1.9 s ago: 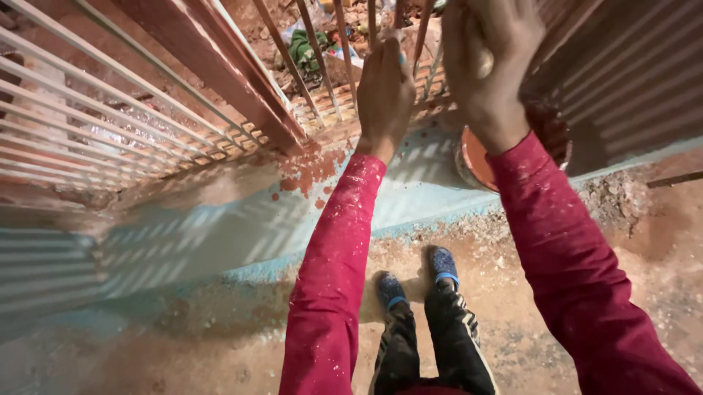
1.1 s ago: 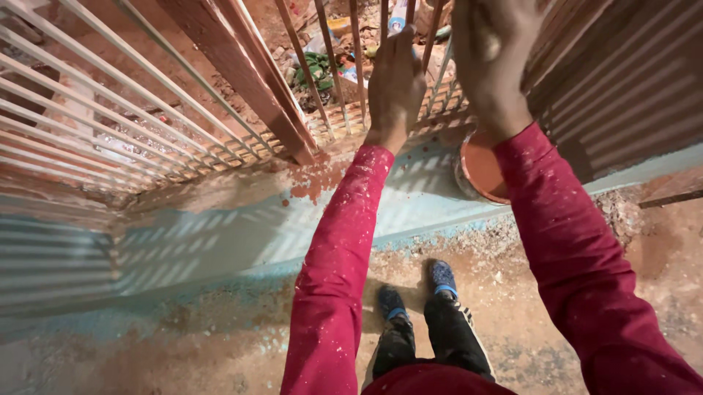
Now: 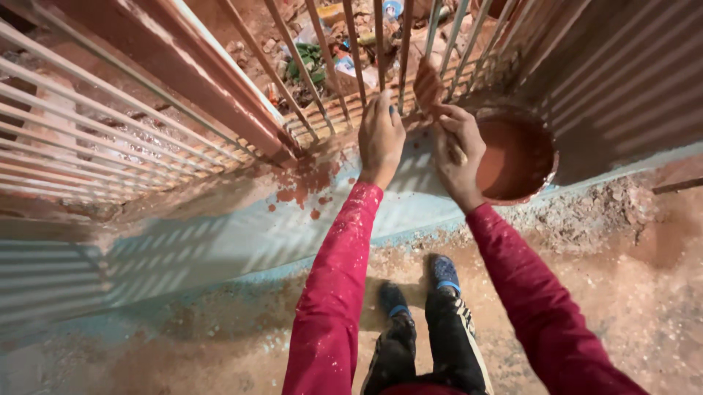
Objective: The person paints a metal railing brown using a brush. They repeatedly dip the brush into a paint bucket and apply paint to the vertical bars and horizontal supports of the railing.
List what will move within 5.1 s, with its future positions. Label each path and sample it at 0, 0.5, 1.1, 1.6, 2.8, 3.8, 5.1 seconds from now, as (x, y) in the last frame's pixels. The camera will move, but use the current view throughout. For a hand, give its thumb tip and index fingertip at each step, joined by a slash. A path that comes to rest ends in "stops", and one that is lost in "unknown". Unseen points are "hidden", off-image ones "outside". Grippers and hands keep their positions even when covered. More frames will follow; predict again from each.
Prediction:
wooden-handled paintbrush: (438, 112) (435, 97) (459, 78) (445, 78) (443, 81) (430, 79) (452, 94)
left hand: (392, 108)/(388, 89) (386, 112)/(381, 92) (402, 89)/(396, 63) (406, 64)/(397, 47) (396, 68)/(387, 51) (399, 78)/(392, 55) (405, 92)/(398, 72)
right hand: (435, 128)/(439, 122) (439, 118)/(442, 113) (461, 98)/(465, 88) (456, 112)/(444, 94) (448, 102)/(442, 89) (422, 92)/(422, 80) (447, 110)/(450, 105)

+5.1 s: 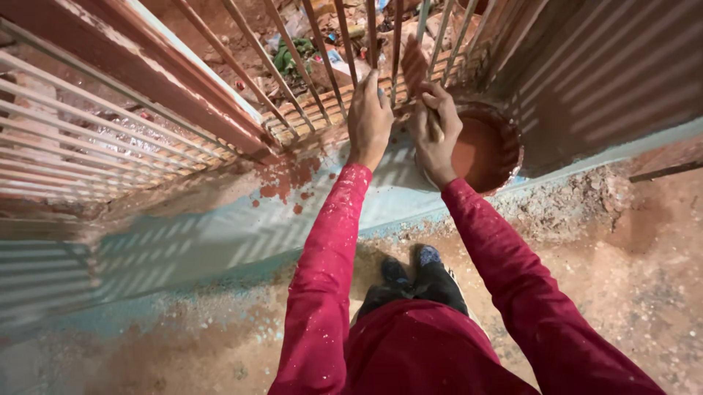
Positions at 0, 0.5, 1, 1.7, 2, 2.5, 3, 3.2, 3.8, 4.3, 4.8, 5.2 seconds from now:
wooden-handled paintbrush: (423, 92) (433, 66) (423, 75) (440, 25) (420, 91) (445, 28) (463, 28) (441, 52) (444, 52) (433, 68) (416, 58) (423, 55)
left hand: (381, 89)/(373, 70) (377, 88)/(370, 69) (376, 85)/(368, 68) (377, 90)/(368, 62) (374, 76)/(364, 52) (383, 68)/(375, 41) (387, 71)/(378, 43) (391, 63)/(380, 44) (387, 61)/(375, 41) (389, 57)/(378, 36) (385, 61)/(374, 36) (381, 77)/(374, 45)
right hand: (419, 107)/(422, 103) (440, 80)/(442, 75) (427, 87)/(429, 79) (455, 48)/(456, 39) (422, 91)/(424, 84) (449, 87)/(445, 59) (468, 74)/(456, 60) (454, 96)/(449, 75) (454, 101)/(447, 74) (444, 105)/(436, 84) (412, 79)/(414, 71) (417, 80)/(420, 74)

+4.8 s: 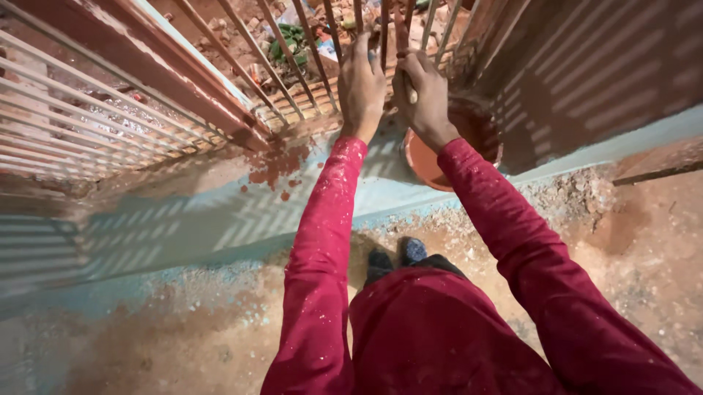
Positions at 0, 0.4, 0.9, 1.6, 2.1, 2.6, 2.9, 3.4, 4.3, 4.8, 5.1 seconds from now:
wooden-handled paintbrush: (403, 53) (409, 50) (430, 48) (452, 20) outside (428, 16) (441, 5) (433, 32) (411, 85) (429, 76) (426, 87)
left hand: (375, 54)/(364, 28) (370, 70)/(364, 37) (376, 69)/(382, 33) (381, 50)/(380, 17) (382, 41)/(373, 14) (370, 35)/(367, 0) (376, 30)/outside (376, 24)/outside (373, 55)/(365, 29) (387, 84)/(376, 64) (377, 93)/(367, 74)
right hand: (400, 73)/(401, 65) (403, 74)/(405, 68) (426, 71)/(426, 63) (459, 38)/(465, 29) outside (424, 24)/(432, 18) outside (419, 5)/(428, 12) (425, 123)/(411, 104) (437, 111)/(426, 93) (435, 121)/(431, 103)

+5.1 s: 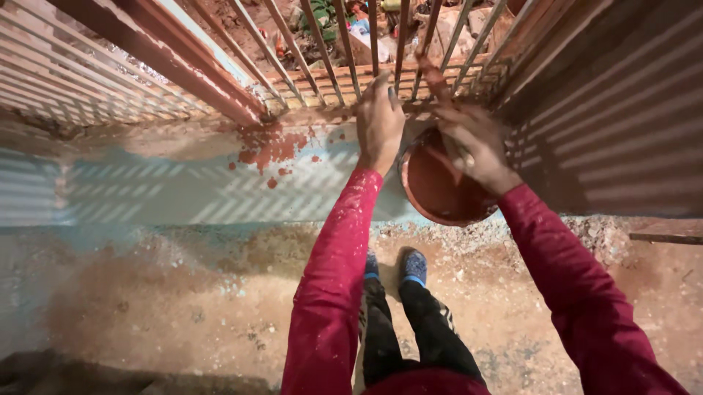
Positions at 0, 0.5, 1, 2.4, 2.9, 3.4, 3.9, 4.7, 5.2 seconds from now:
wooden-handled paintbrush: (443, 101) (421, 114) (430, 108) (496, 47) (492, 167) (466, 194) (457, 227) (494, 55) (479, 71)
left hand: (391, 95)/(384, 72) (391, 100)/(388, 80) (385, 104)/(380, 83) (410, 79)/(406, 56) (406, 122)/(402, 103) (393, 150)/(388, 132) (393, 144)/(389, 127) (408, 91)/(401, 68) (411, 82)/(406, 59)
right hand: (445, 140)/(443, 121) (419, 130)/(423, 122) (427, 118)/(433, 111) (494, 83)/(495, 81) (495, 177)/(495, 170) (477, 222)/(472, 217) (472, 253)/(455, 245) (497, 96)/(493, 84) (481, 100)/(478, 96)

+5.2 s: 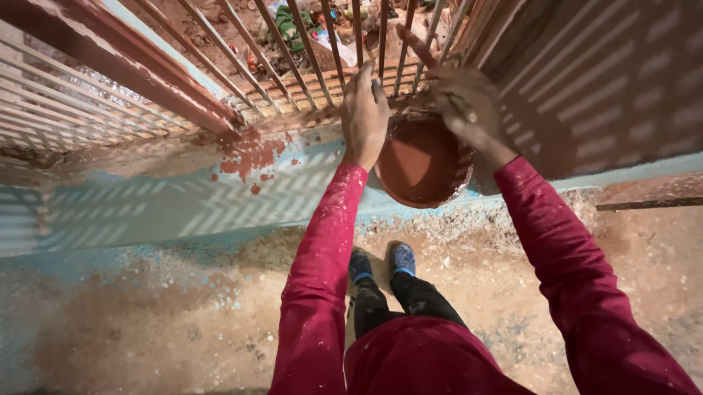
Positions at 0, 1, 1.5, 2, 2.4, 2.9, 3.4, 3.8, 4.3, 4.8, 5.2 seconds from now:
wooden-handled paintbrush: (433, 66) (417, 54) (476, 58) (439, 62) (427, 78) (425, 77) (426, 78) (447, 82) (469, 25) (465, 41) (473, 32)
left hand: (375, 81)/(367, 61) (373, 79)/(371, 50) (380, 76)/(373, 48) (379, 80)/(371, 54) (381, 82)/(375, 60) (373, 88)/(365, 66) (375, 96)/(366, 73) (380, 81)/(370, 57) (401, 32)/(391, 5) (401, 43)/(396, 3) (401, 37)/(394, 15)
right hand: (437, 92)/(434, 89) (415, 74)/(414, 70) (464, 67)/(471, 60) (446, 76)/(448, 64) (425, 89)/(429, 81) (431, 101)/(429, 93) (432, 97)/(429, 87) (452, 92)/(452, 83) (471, 56)/(472, 48) (467, 66)/(466, 57) (468, 72)/(465, 62)

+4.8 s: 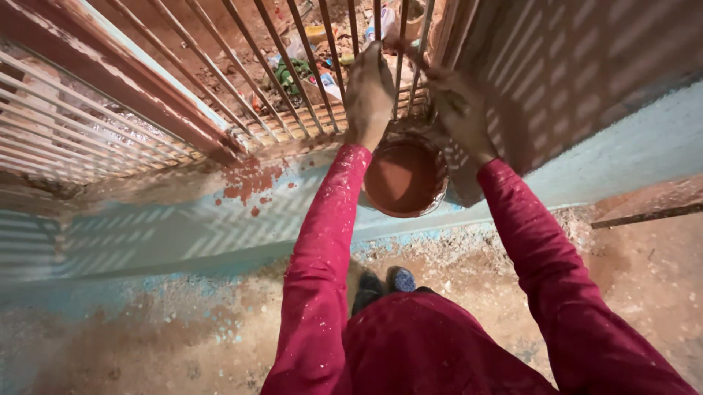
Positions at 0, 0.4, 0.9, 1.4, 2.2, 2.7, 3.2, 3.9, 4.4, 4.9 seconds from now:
wooden-handled paintbrush: (428, 70) (435, 62) (425, 76) (416, 87) (407, 70) (402, 68) (417, 94) (400, 107) (435, 88) (438, 68)
left hand: (378, 76)/(371, 45) (377, 70)/(370, 54) (375, 79)/(370, 62) (364, 91)/(360, 75) (368, 76)/(362, 50) (375, 69)/(365, 40) (375, 73)/(375, 42) (386, 83)/(381, 61) (398, 74)/(399, 53) (401, 50)/(396, 18)
right hand: (433, 90)/(431, 83) (435, 95)/(431, 88) (425, 107)/(423, 99) (419, 116)/(416, 110) (407, 93)/(407, 84) (398, 78)/(397, 67) (409, 83)/(409, 76) (395, 127)/(395, 115) (430, 94)/(431, 88) (435, 75)/(435, 58)

